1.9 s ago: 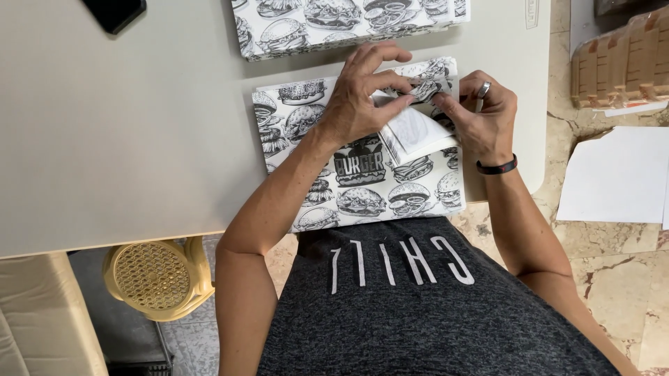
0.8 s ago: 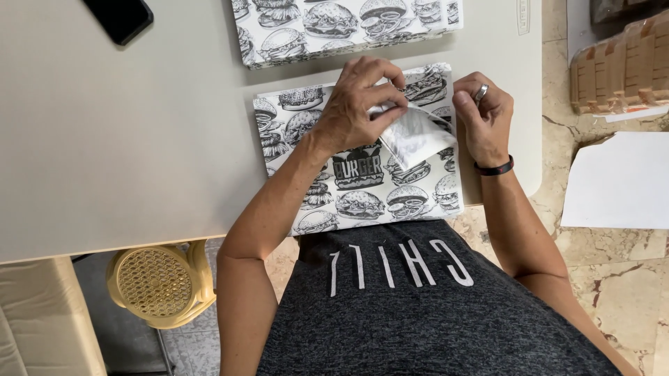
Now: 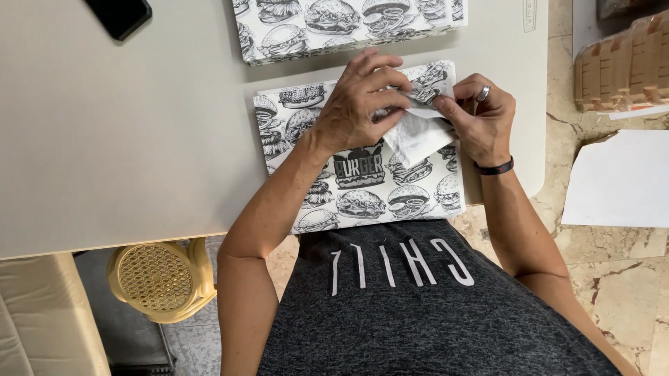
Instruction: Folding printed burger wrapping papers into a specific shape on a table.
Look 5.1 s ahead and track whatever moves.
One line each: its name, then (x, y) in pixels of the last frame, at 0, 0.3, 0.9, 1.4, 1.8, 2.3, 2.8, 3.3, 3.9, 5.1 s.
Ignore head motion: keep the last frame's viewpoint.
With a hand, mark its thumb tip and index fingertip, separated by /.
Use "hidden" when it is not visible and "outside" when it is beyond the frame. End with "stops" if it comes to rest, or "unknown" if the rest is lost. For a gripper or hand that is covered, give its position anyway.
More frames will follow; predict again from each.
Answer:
left hand: (409, 111)/(408, 105) (404, 112)/(411, 113) (401, 100)/(413, 80) (402, 98)/(390, 115) (406, 99)/(392, 107) (405, 103)/(406, 67) (408, 98)/(394, 107) (401, 92)/(393, 100) (408, 94)/(398, 74) (410, 93)/(392, 105)
right hand: (435, 99)/(449, 107) (455, 93)/(451, 97) (452, 122)/(430, 118) (453, 98)/(445, 71) (460, 102)/(435, 79) (470, 90)/(453, 72) (451, 105)/(433, 81) (468, 91)/(449, 74) (479, 88)/(457, 67) (466, 89)/(448, 73)

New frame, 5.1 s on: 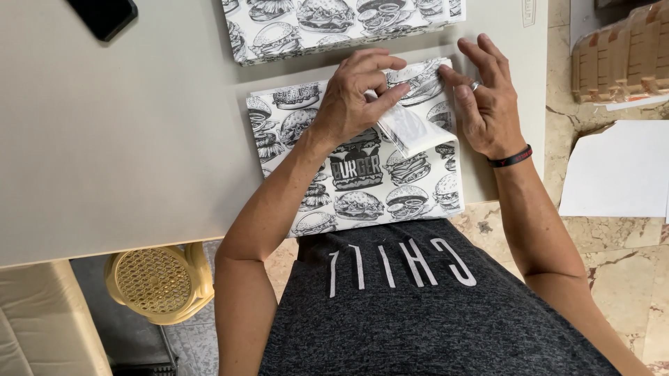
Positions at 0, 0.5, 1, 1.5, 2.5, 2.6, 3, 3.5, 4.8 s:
left hand: (404, 91)/(386, 103) (401, 90)/(384, 102) (402, 88)/(384, 105) (396, 79)/(389, 80) (399, 84)/(386, 95) (400, 85)/(383, 96) (401, 89)/(384, 97) (400, 85)/(390, 101) (404, 85)/(386, 95)
right hand: (462, 87)/(443, 70) (473, 84)/(450, 64) (453, 96)/(436, 72) (473, 83)/(448, 67) (472, 85)/(448, 63) (472, 85)/(448, 66) (439, 100)/(448, 103) (450, 88)/(439, 69) (466, 85)/(443, 68)

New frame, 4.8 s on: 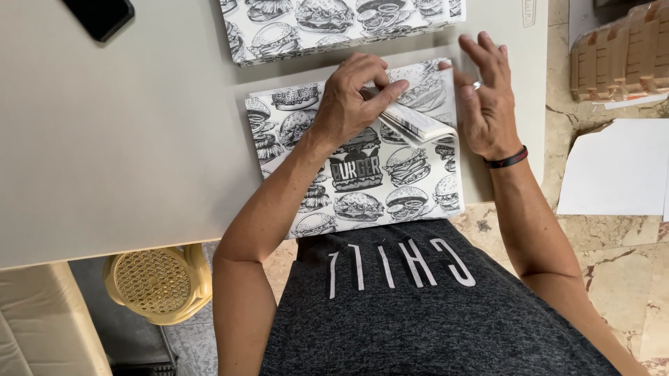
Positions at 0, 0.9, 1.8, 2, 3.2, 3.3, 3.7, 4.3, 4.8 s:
left hand: (403, 87)/(385, 97) (402, 89)/(388, 74) (401, 88)/(381, 100) (399, 89)/(381, 101) (400, 86)/(384, 99) (398, 86)/(382, 99) (399, 85)/(383, 100) (394, 81)/(385, 83) (389, 88)/(399, 76)
right hand: (465, 88)/(442, 70) (479, 80)/(448, 67) (479, 83)/(452, 59) (482, 81)/(450, 63) (458, 91)/(434, 75) (456, 92)/(434, 74) (462, 86)/(439, 71) (466, 123)/(449, 83) (266, 268)/(252, 270)

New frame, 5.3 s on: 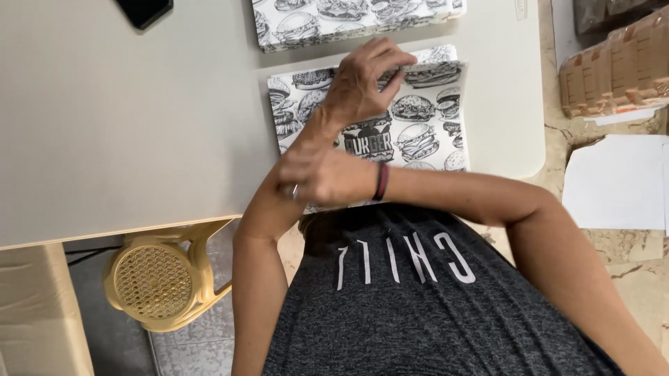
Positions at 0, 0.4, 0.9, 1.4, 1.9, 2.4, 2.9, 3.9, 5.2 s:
bundle of burger-print wrapping papers: (367, 136) (366, 138) (369, 135) (362, 138) (355, 136) (349, 129) (363, 130) (367, 125) outside
left hand: (403, 71)/(411, 62) (405, 72)/(412, 63) (401, 71)/(411, 59) (403, 72)/(412, 65) (286, 142)/(251, 118) (256, 168)/(257, 159) (282, 144)/(285, 138) (288, 143)/(282, 136) outside
right hand: (289, 201)/(281, 194) (464, 78)/(488, 7) (455, 64)/(497, 93) (438, 98)/(438, 90) (416, 109)/(414, 110) (439, 121)/(444, 122) (451, 147)/(448, 117) (459, 107)/(462, 108) unknown

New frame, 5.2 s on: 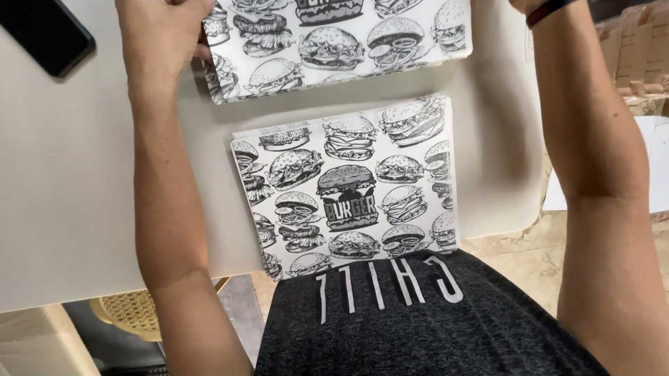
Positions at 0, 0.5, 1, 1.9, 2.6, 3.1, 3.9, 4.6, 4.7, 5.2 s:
bundle of burger-print wrapping papers: (337, 23) (338, 36) (333, 28) (332, 80) stops
stack of burger-print wrapping papers: (347, 190) (347, 190) (347, 190) (347, 190) (347, 190) (347, 201) stops
left hand: (208, 0)/outside (261, 116)/(225, 62) (250, 112)/(225, 70) (300, 159)/(258, 125) (305, 154)/(299, 132) (298, 146)/(293, 134) (338, 154)/(328, 124) (348, 152)/(340, 124) (372, 158)/(364, 135) (406, 139)/(400, 113)

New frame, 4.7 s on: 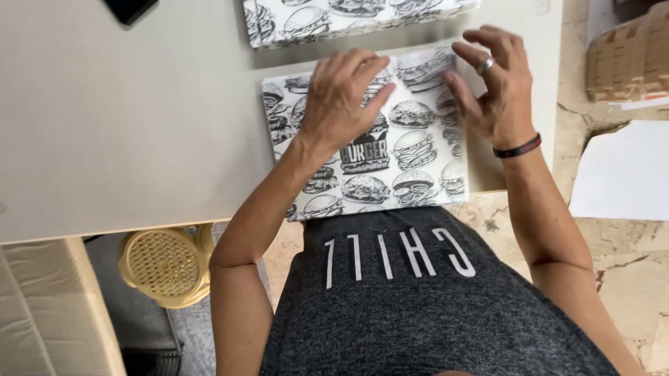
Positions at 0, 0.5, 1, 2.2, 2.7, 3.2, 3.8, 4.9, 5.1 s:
left hand: (393, 84)/(386, 60) (426, 73)/(421, 47) (432, 77)/(422, 51) (410, 59)/(407, 83) (419, 63)/(409, 60) (420, 63)/(415, 77) (412, 57)/(406, 76) (413, 60)/(405, 86) (421, 65)/(413, 81)
right hand: (447, 71)/(457, 46) (459, 88)/(460, 47) (459, 89)/(450, 52) (484, 67)/(457, 54) (480, 78)/(453, 52) (474, 72)/(451, 54) (487, 65)/(457, 54) (478, 66)/(458, 49) (471, 70)/(451, 55)

